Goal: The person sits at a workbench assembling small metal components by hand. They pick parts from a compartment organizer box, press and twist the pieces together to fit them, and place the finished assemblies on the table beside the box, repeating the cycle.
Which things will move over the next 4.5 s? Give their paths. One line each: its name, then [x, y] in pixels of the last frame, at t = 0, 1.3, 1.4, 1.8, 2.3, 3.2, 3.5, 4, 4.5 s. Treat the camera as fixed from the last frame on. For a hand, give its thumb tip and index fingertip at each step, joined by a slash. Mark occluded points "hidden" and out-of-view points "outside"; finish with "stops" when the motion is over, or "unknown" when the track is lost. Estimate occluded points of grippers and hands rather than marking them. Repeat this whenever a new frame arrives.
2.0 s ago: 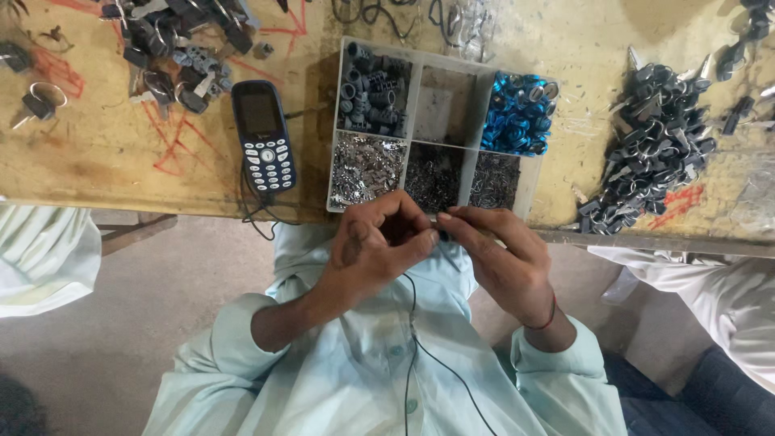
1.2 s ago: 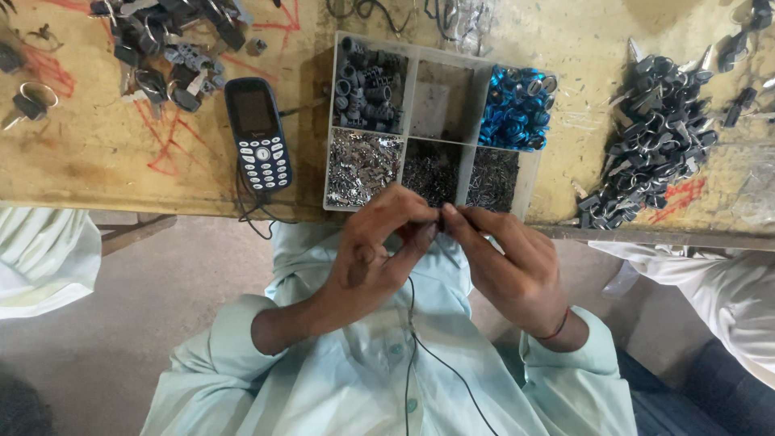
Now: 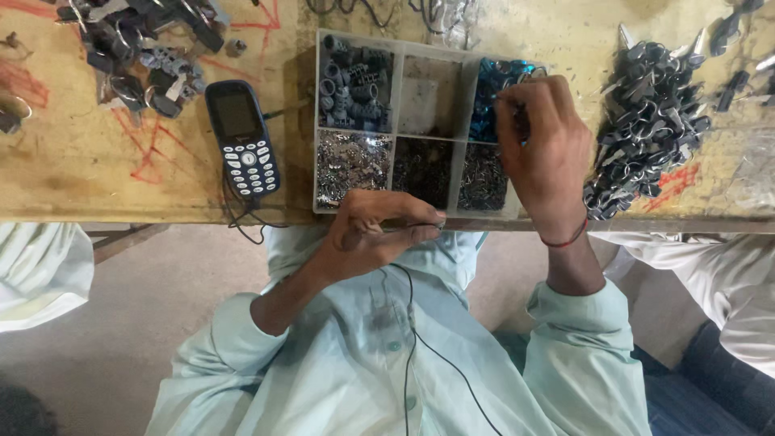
grey lock cylinder: [429, 224] [439, 232] [432, 236] [432, 233] [438, 237] hidden hidden hidden hidden
small metal shutter plate: hidden hidden hidden hidden hidden hidden hidden [378, 189] [416, 196]
left hand: [433, 234]/[436, 222] [432, 253]/[428, 245] [434, 240]/[433, 230] [441, 246]/[448, 222] [438, 243]/[451, 222] [390, 207]/[386, 187] [355, 188]/[351, 185] [372, 194]/[371, 181] [411, 199]/[412, 187]
right hand: [507, 104]/[513, 96] [451, 233]/[462, 220] [441, 240]/[451, 220] [574, 188]/[588, 183] [503, 227]/[494, 213] [574, 183]/[624, 150] [428, 203]/[433, 191] [418, 191]/[424, 184] [445, 179]/[443, 179]

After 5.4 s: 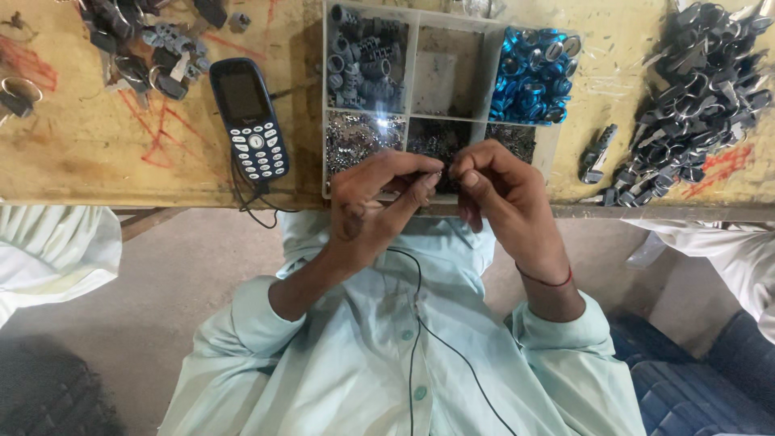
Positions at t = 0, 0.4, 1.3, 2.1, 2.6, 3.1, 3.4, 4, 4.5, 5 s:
grey lock cylinder: hidden hidden hidden hidden hidden hidden [405, 83] [442, 203] [452, 217] [444, 216]
small metal shutter plate: [437, 172] [456, 187] [442, 201] [464, 216] [465, 228] [436, 221] [432, 205] [427, 210] [442, 211] hidden
left hand: [432, 179]/[433, 164] [437, 201]/[452, 184] [436, 201]/[438, 191] [454, 216]/[461, 210] [456, 230]/[455, 214] [430, 227]/[437, 221] [424, 209]/[429, 199] [421, 215]/[421, 211] [443, 220]/[432, 215] [444, 230]/[445, 212]
right hand: [467, 173]/[457, 177] [463, 189]/[453, 189] [497, 178]/[504, 177] [464, 222]/[474, 213] [466, 234]/[477, 222] [429, 141]/[426, 111] [435, 85]/[441, 74] [457, 210]/[462, 166] [471, 214]/[462, 204] [516, 115]/[523, 102]

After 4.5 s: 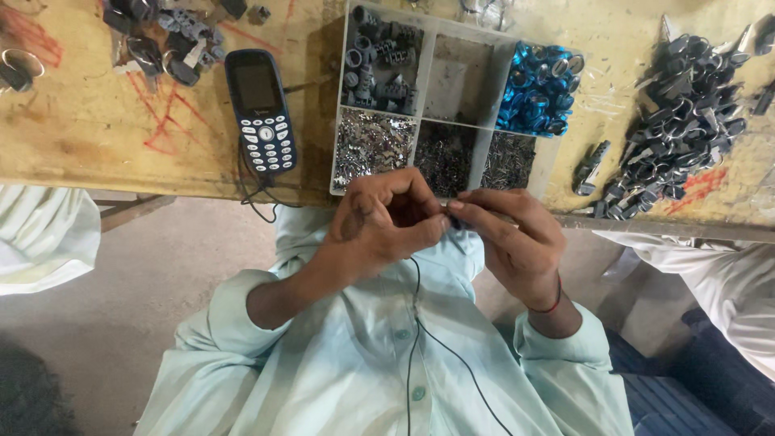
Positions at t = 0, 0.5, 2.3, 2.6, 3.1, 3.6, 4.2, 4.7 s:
grey lock cylinder: [454, 219] [447, 218] [438, 188] [443, 190] [439, 186] [441, 189] [428, 188] [443, 205]
blue metal cap: hidden hidden [451, 191] [455, 192] [451, 188] [452, 192] [438, 192] [454, 209]
black-headed keys on a ring: [590, 170] [590, 170] [590, 170] [590, 170] [590, 170] [590, 170] [590, 170] [569, 157]
left hand: [447, 222]/[435, 217] [447, 231]/[448, 214] [436, 197]/[452, 175] [445, 202]/[458, 181] [439, 197]/[454, 174] [442, 205]/[455, 181] [433, 199]/[445, 178] [445, 216]/[459, 198]
right hand: [471, 218]/[465, 208] [519, 126]/[527, 112] outside [609, 92]/[605, 68] [564, 12]/outside [490, 169]/[501, 157] [579, 189]/[601, 176] [556, 175]/[577, 157]

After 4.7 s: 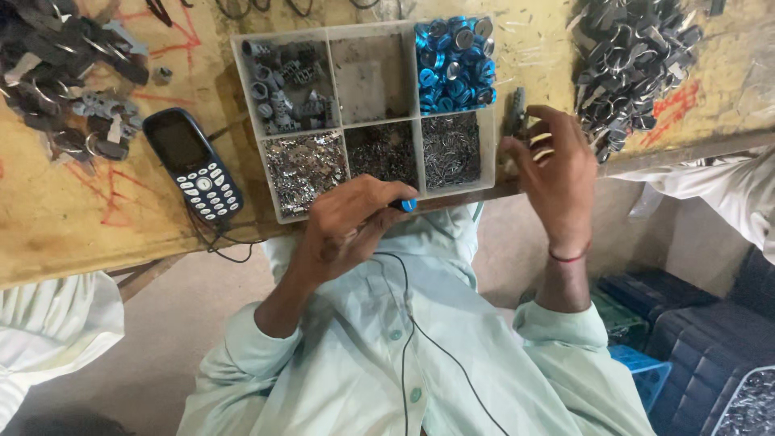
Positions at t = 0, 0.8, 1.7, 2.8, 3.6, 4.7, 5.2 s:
grey lock cylinder: [397, 203] [411, 214] hidden hidden hidden hidden hidden
black-headed keys on a ring: [517, 119] [448, 200] hidden hidden hidden hidden hidden
small metal shutter plate: hidden hidden hidden [405, 180] [409, 181] [396, 202] [397, 194]
left hand: [404, 213]/[408, 193] [405, 220]/[415, 197] [329, 192]/[315, 185] [397, 188]/[398, 175] [394, 195]/[399, 179] [392, 204]/[393, 197] [390, 202]/[387, 188]
right hand: [517, 138]/[532, 115] [456, 198]/[445, 187] [454, 138]/[444, 73] [420, 175]/[417, 176] [417, 183]/[404, 187] [425, 184]/[415, 170] [404, 189]/[406, 162]

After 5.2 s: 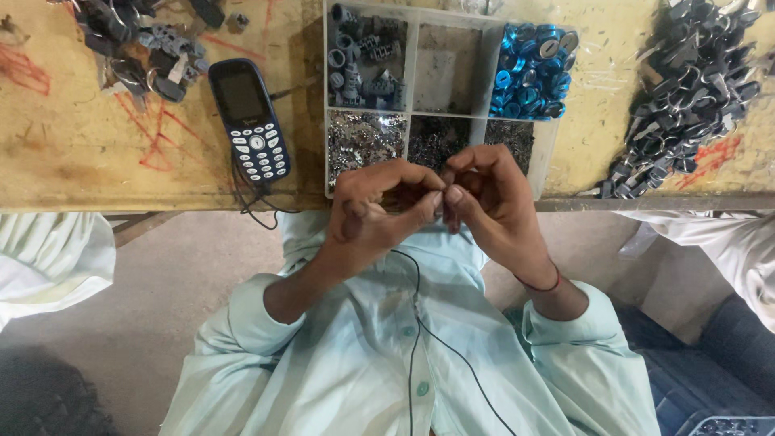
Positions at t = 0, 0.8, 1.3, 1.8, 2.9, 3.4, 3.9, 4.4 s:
small metal shutter plate: [442, 190] [443, 193] [451, 208] [444, 222] [437, 197] [444, 206] hidden hidden
left hand: [434, 197]/[433, 182] [436, 199]/[436, 192] [441, 208]/[449, 199] [437, 226]/[443, 216] [433, 201]/[427, 202] [441, 215]/[427, 213] [442, 209]/[444, 184] [444, 214]/[459, 205]
right hand: [451, 186]/[457, 160] [513, 191]/[514, 186] [465, 211]/[463, 210] [442, 229]/[453, 219] [455, 196]/[454, 180] [468, 203]/[456, 192] [467, 188]/[466, 170] [512, 190]/[498, 175]

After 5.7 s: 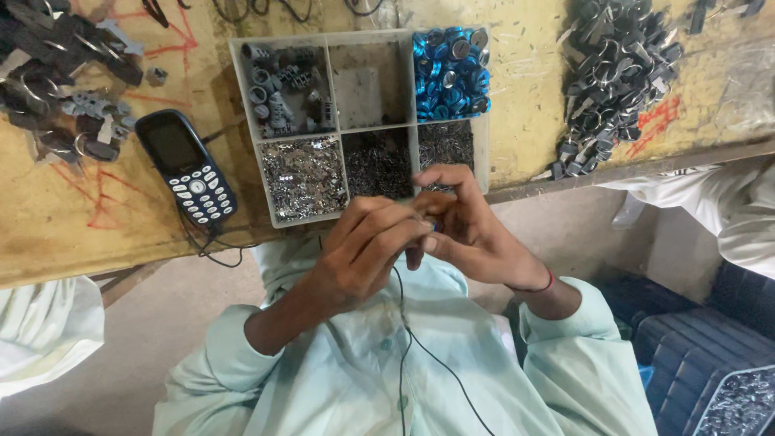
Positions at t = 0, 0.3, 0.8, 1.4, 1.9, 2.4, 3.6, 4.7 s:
grey lock cylinder: [425, 225] [421, 228] [393, 219] [397, 201] [400, 207] [404, 209] [405, 221] [404, 226]
blue metal cap: [435, 225] [424, 223] [407, 219] [415, 202] [417, 210] [419, 211] [418, 222] [413, 225]
black-headed keys on a ring: hidden hidden hidden [497, 153] [497, 153] [497, 153] [444, 215] [424, 227]
left hand: [413, 239]/[423, 220] [421, 255]/[444, 237] [409, 225]/[408, 201] [411, 212]/[415, 188] [415, 221]/[417, 196] [417, 223]/[419, 200] [412, 230]/[418, 202] [407, 237]/[405, 203]
right hand: [427, 245]/[425, 184] [427, 266]/[413, 190] [596, 78]/[597, 73] [698, 53]/[663, 61] [653, 99]/[651, 91] [519, 144]/[517, 124] [457, 215]/[454, 203] [415, 258]/[409, 179]

